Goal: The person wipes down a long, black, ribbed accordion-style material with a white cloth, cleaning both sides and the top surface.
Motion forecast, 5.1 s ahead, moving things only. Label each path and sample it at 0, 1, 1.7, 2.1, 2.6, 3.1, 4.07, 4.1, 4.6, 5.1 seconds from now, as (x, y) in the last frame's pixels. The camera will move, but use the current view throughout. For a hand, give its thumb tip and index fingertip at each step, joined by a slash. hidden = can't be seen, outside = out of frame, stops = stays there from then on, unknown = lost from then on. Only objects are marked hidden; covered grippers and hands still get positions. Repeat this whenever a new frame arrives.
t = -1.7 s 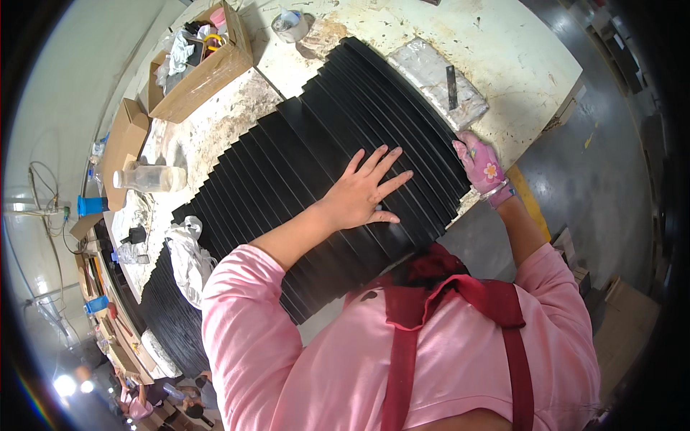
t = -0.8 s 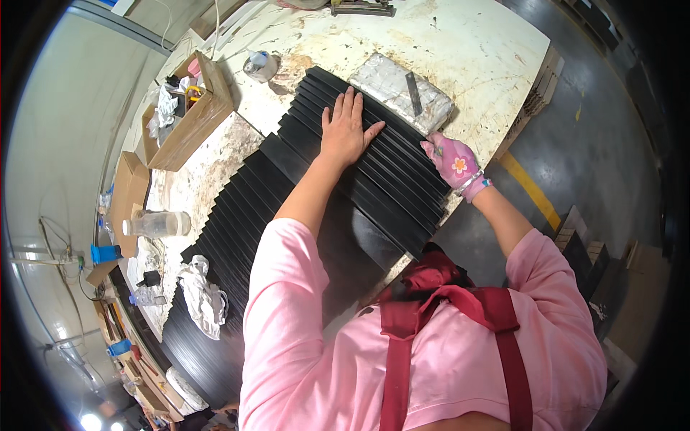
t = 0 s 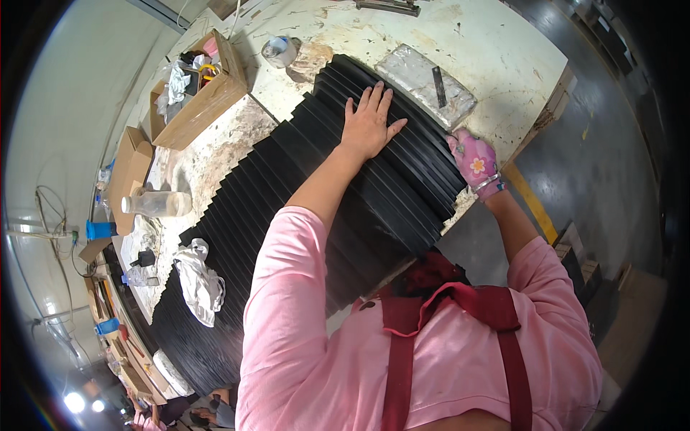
row of black ribbed slats: (356, 172) (368, 168) (389, 157) (380, 157) (333, 194) (359, 199) (384, 162) (384, 161) (388, 161) (377, 165)
left hand: (405, 122)/(388, 88) (412, 119)/(394, 86) (406, 125)/(397, 99) (376, 145)/(367, 109) (374, 148)/(365, 113) (327, 102)/(308, 90) (351, 68)/(330, 51) (352, 69)/(331, 52) (360, 71)/(339, 51) (349, 66)/(331, 46)
right hand: (448, 138)/(457, 141) (449, 134)/(457, 139) (451, 145)/(461, 149) (452, 141)/(461, 141) (463, 162)/(473, 137) (420, 253)/(438, 244) (469, 177)/(490, 159) (469, 174)/(489, 157) (475, 168)/(482, 154) (480, 171)/(490, 157)

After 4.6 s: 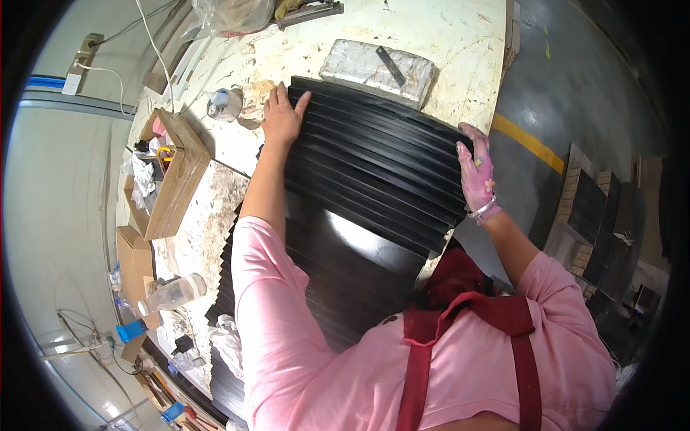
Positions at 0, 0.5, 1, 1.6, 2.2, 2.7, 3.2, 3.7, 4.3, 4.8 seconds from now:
row of black ribbed slats: (367, 189) (356, 202) (330, 269) (330, 269) (330, 269) (330, 269) (330, 269) (330, 269) (330, 269) (325, 296)
black wooden slat: hidden hidden (356, 221) (344, 227) (336, 232) (340, 231) (345, 221) (338, 203) stops
left hand: (308, 93)/(279, 81) (294, 95)/(268, 82) (288, 208)/(260, 166) (272, 209)/(267, 184) (252, 211)/(254, 190) (249, 208)/(261, 181) (253, 200)/(260, 170) (262, 182)/(258, 158) (282, 251)/(255, 217) (310, 259)/(288, 229)
right hand: (461, 143)/(463, 126) (468, 145)/(472, 126) (453, 266)/(447, 261) (431, 278)/(427, 255) (421, 293)/(422, 264) (418, 301)/(417, 260) (420, 282)/(412, 243) (420, 256)/(404, 234) (420, 256)/(408, 232) (427, 249)/(410, 229)

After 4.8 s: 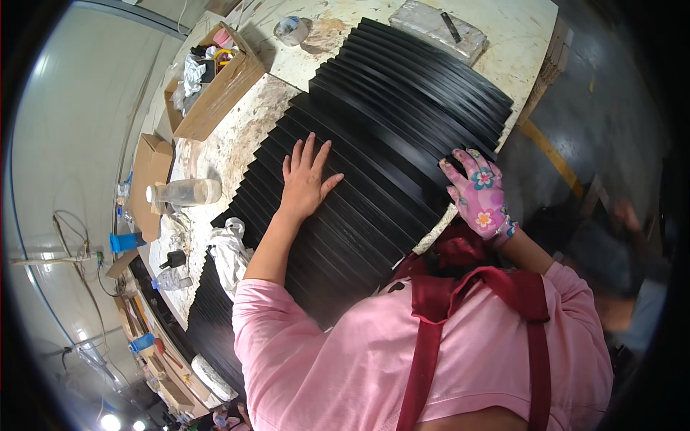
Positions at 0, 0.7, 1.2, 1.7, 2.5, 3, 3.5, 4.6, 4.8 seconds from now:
row of black ribbed slats: (367, 172) (373, 176) (388, 182) (379, 177) (367, 177) stops
black wooden slat: hidden (365, 187) (365, 187) (365, 187) (365, 187) (357, 188) (353, 176) (355, 193) (363, 185)
left hand: (339, 177)/(326, 142) (348, 129)/(334, 101) (319, 87)/(301, 83) (317, 83)/(300, 83) (297, 116)/(280, 105) (294, 142)/(281, 118) (287, 136)/(272, 109) (297, 151)/(289, 122) (307, 135)/(289, 103)
right hand: (454, 189)/(444, 163) (462, 183)/(453, 163) (445, 219)/(468, 191) (438, 215)/(466, 190) (451, 239)/(463, 219) (424, 265)/(429, 238) (420, 261)/(425, 235) (428, 238)/(414, 249) (432, 236)/(416, 259)

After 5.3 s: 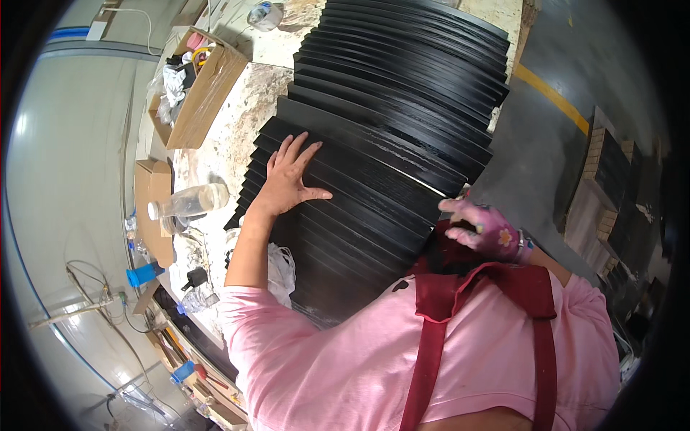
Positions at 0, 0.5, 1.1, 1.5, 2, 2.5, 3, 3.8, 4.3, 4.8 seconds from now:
row of black ribbed slats: (372, 156) (376, 150) (369, 155) (363, 178) (370, 174) (371, 159) (363, 144) (366, 145) stops
left hand: (329, 197)/(318, 144) (341, 140)/(313, 97) (293, 130)/(263, 106) (319, 223)/(295, 180) (329, 162)/(303, 129) (299, 138)/(278, 114) (316, 70)/(286, 73) (305, 54)/(288, 64) (304, 60)/(288, 71) (303, 55)/(280, 55)
right hand: (453, 229)/(448, 203) (461, 210)/(464, 166) (478, 192)/(485, 156) (479, 191)/(472, 164) (492, 195)/(484, 173) (457, 223)/(453, 185) (441, 201)/(441, 158) (483, 146)/(482, 131) (478, 153)/(480, 138) (484, 148)/(489, 133)

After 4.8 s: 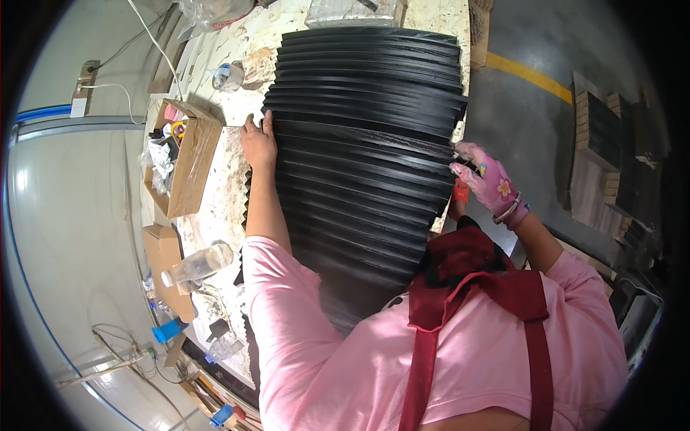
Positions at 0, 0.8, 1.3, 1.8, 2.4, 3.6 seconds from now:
white cloth: (256, 308) (256, 308) (274, 316) (390, 191) (393, 209) (395, 203)
row of black ribbed slats: (356, 178) (343, 220) (343, 220) (333, 238) (329, 253) (321, 271)
left hand: (269, 112)/(249, 115) (241, 241)/(216, 232) (291, 320)/(259, 319) (296, 359)/(274, 356) (302, 333)/(275, 326) (315, 268)/(282, 249)
right hand: (454, 167)/(458, 148) (449, 195)/(438, 162) (371, 319)/(343, 284) (400, 214)/(397, 177) (395, 234)/(379, 208) (398, 223)/(378, 203)

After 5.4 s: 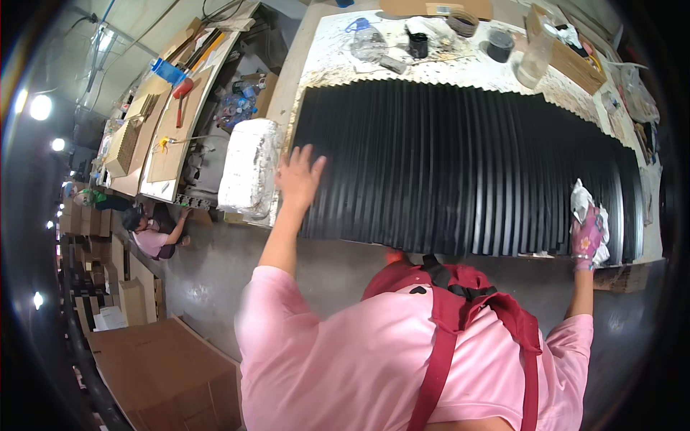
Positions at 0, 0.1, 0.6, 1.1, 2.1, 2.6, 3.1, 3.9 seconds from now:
white cloth: (586, 213) (589, 213) (585, 214) (558, 233) (381, 272) (387, 288) (393, 287) (422, 304)
row of black ribbed slats: (464, 167) (453, 165) (468, 172) (443, 170) (412, 187) (416, 177) (421, 180) (458, 180)
left hand: (322, 161)/(307, 148) (314, 166)/(298, 148) (300, 170)/(286, 155) (314, 107)/(310, 89) (349, 99)/(349, 82) (357, 87)/(357, 70) (387, 99)/(385, 78) (430, 106)/(428, 83)
right hand: (582, 222)/(593, 204) (580, 222)/(593, 204) (571, 221)/(585, 200) (569, 241)/(569, 228) (327, 276)/(325, 254) (341, 283)/(341, 263) (349, 272)/(358, 261) (378, 279)/(392, 261)

